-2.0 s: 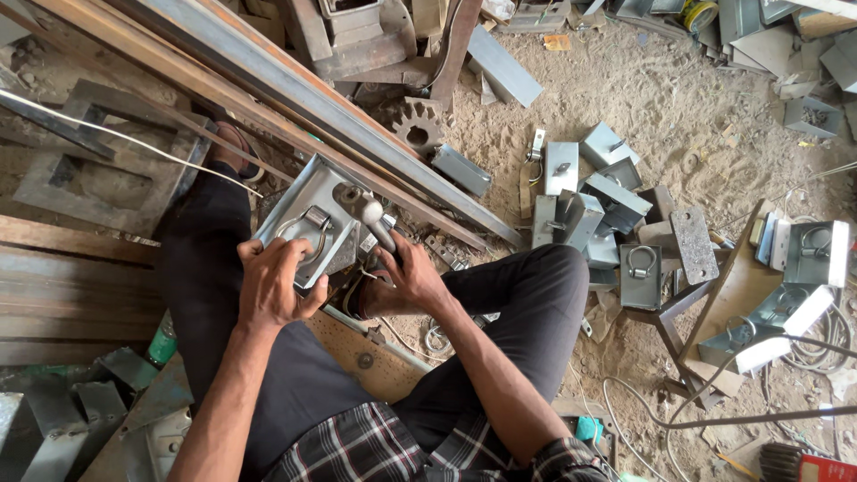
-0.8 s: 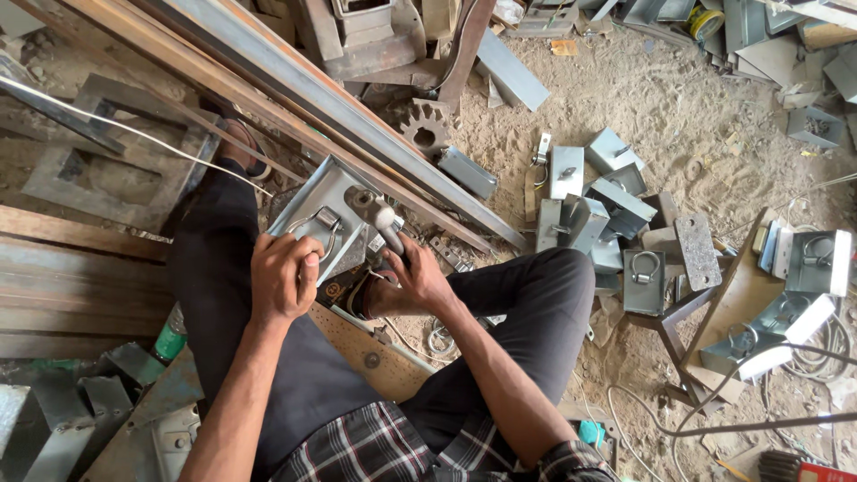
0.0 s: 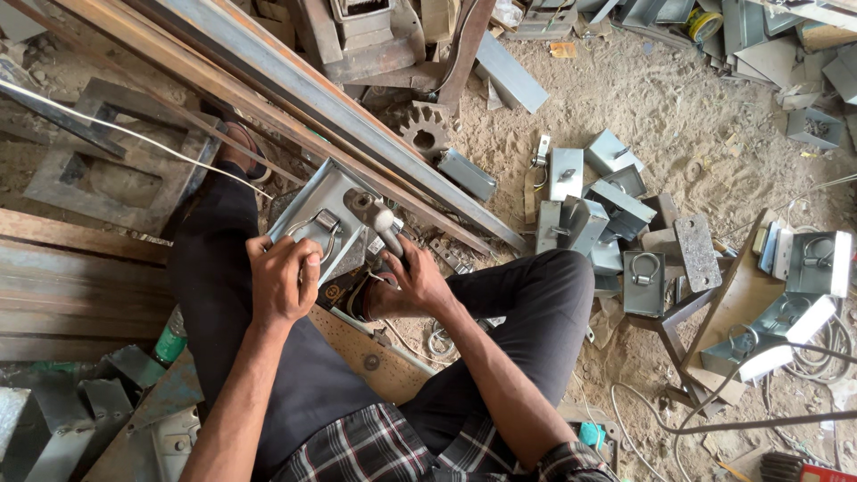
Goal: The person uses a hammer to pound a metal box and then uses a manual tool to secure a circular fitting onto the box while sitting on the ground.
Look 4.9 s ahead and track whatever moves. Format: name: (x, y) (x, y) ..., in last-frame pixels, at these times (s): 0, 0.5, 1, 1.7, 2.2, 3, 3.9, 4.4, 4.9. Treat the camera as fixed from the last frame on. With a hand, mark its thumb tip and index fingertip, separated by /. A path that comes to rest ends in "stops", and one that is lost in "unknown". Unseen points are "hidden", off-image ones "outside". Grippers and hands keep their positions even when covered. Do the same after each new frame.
left hand: (314, 252)/(317, 260) (314, 249)/(318, 259) (316, 248)/(320, 258) (171, 311)/(199, 278) (213, 298)/(162, 328) (206, 249)/(240, 302) (185, 253)/(189, 280) (215, 291)/(193, 273) (331, 281)/(265, 231)
right hand: (384, 256)/(391, 250) (386, 255)/(390, 256) (386, 255)/(390, 256) (387, 258)/(391, 253) (388, 264)/(392, 240) (374, 272)/(378, 243) (375, 272)/(382, 251) (385, 265)/(397, 236) (379, 264)/(384, 252)

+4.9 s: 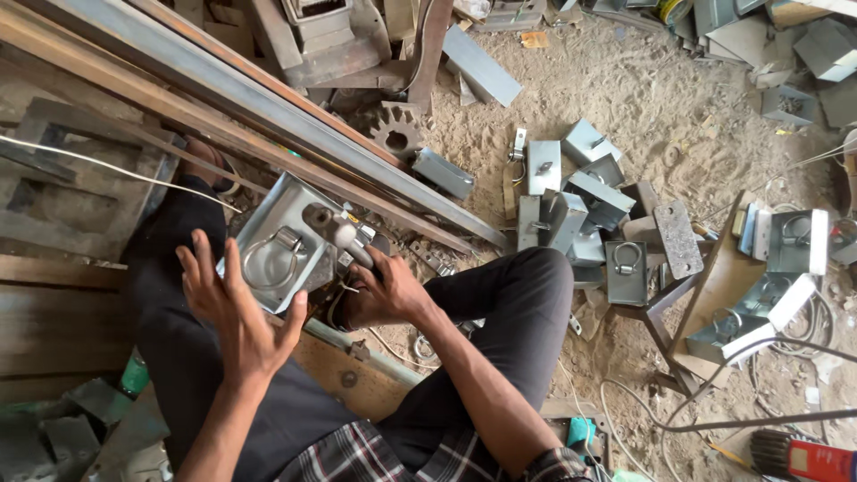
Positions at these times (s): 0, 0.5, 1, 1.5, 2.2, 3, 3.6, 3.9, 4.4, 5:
left hand: (299, 289)/(225, 241) (301, 277)/(256, 234) (303, 276)/(257, 234) (302, 279)/(258, 236) (301, 282)/(249, 249) (303, 281)/(252, 263) (303, 278)/(253, 275) (300, 278)/(258, 273) (302, 281)/(266, 277) (300, 283)/(265, 286)

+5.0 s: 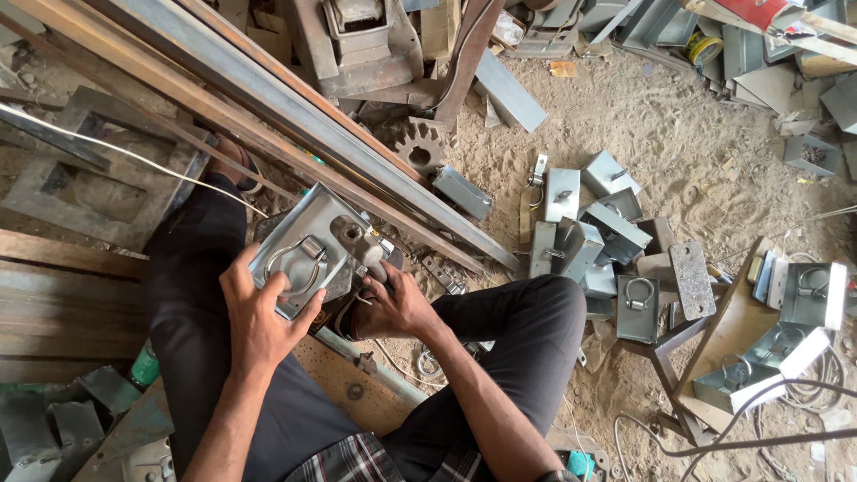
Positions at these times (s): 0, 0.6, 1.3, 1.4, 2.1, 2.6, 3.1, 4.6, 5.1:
ball-peen hammer: (371, 257) (371, 258) (372, 258) (373, 258) (373, 259) (371, 257) (371, 254) (424, 230) (412, 230)
galvanized metal box with ring: (309, 248) (308, 249) (310, 249) (310, 249) (310, 249) (309, 248) (309, 245) (300, 264) (303, 250)
left hand: (321, 293)/(286, 293) (323, 290)/(273, 280) (320, 290)/(278, 285) (321, 290)/(277, 284) (320, 293)/(285, 287) (321, 292)/(286, 286) (321, 289)/(288, 283) (321, 263)/(272, 215) (332, 245)/(287, 204)
right hand: (366, 283)/(367, 274) (365, 283)/(367, 279) (365, 283)/(368, 278) (366, 283)/(368, 279) (366, 284)/(369, 280) (367, 284)/(370, 276) (365, 281)/(372, 255) (425, 249)/(413, 268) (418, 253)/(407, 273)

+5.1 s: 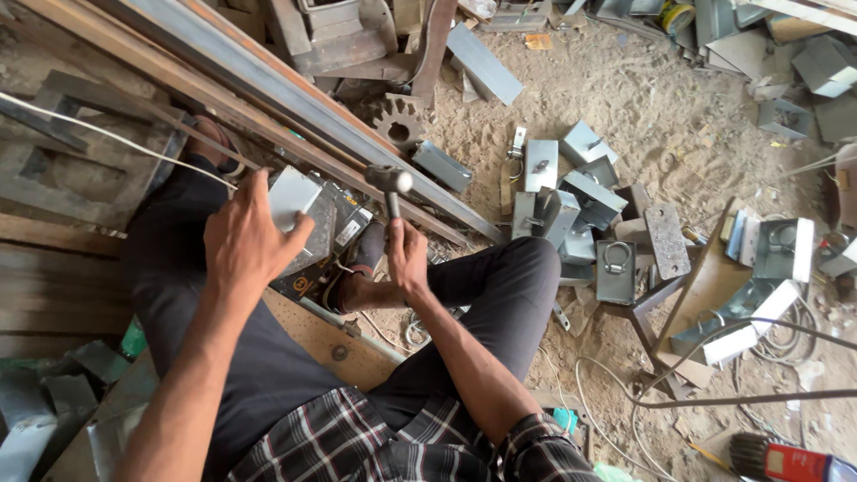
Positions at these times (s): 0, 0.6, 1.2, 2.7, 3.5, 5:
ball-peen hammer: (391, 198) (377, 205) (371, 207) (343, 184) (345, 181) (301, 198)
right hand: (397, 220)/(388, 242) (382, 225)/(380, 247) (376, 228)/(375, 245) (374, 228)/(368, 188) (374, 233)/(367, 186) (346, 250)/(315, 192)

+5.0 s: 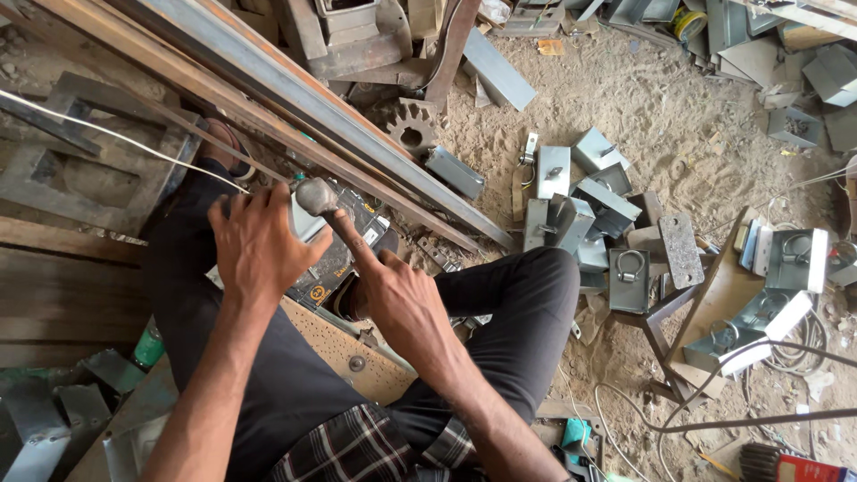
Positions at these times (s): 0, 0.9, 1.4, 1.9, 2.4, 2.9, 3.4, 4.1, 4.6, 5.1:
ball-peen hammer: (331, 216) (322, 227) (316, 226) (316, 225) (315, 226) (318, 224) (319, 224) (319, 225) (318, 221) (331, 205)
right hand: (375, 268)/(346, 210) (348, 272)/(338, 219) (340, 269)/(334, 213) (339, 268)/(333, 216) (339, 270)/(331, 215) (344, 266)/(336, 214) (343, 265)/(334, 211) (343, 266)/(334, 212) (348, 262)/(335, 209) (359, 255)/(348, 198)

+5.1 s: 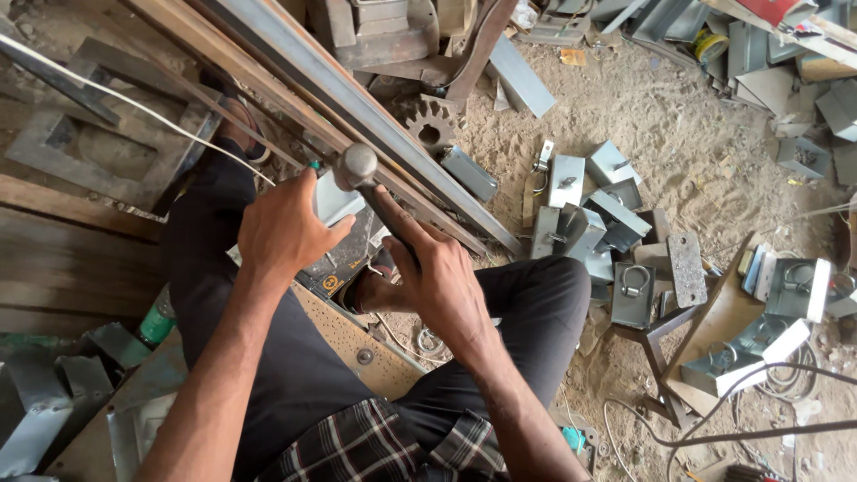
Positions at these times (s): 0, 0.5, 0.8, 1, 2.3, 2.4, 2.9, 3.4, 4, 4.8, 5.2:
ball-peen hammer: (370, 191) (364, 183) (357, 172) (357, 188) (366, 204) stops
right hand: (392, 244)/(387, 187) (393, 232)/(377, 179) (386, 245)/(374, 170) (385, 239)/(373, 186) (374, 243)/(375, 207) stops

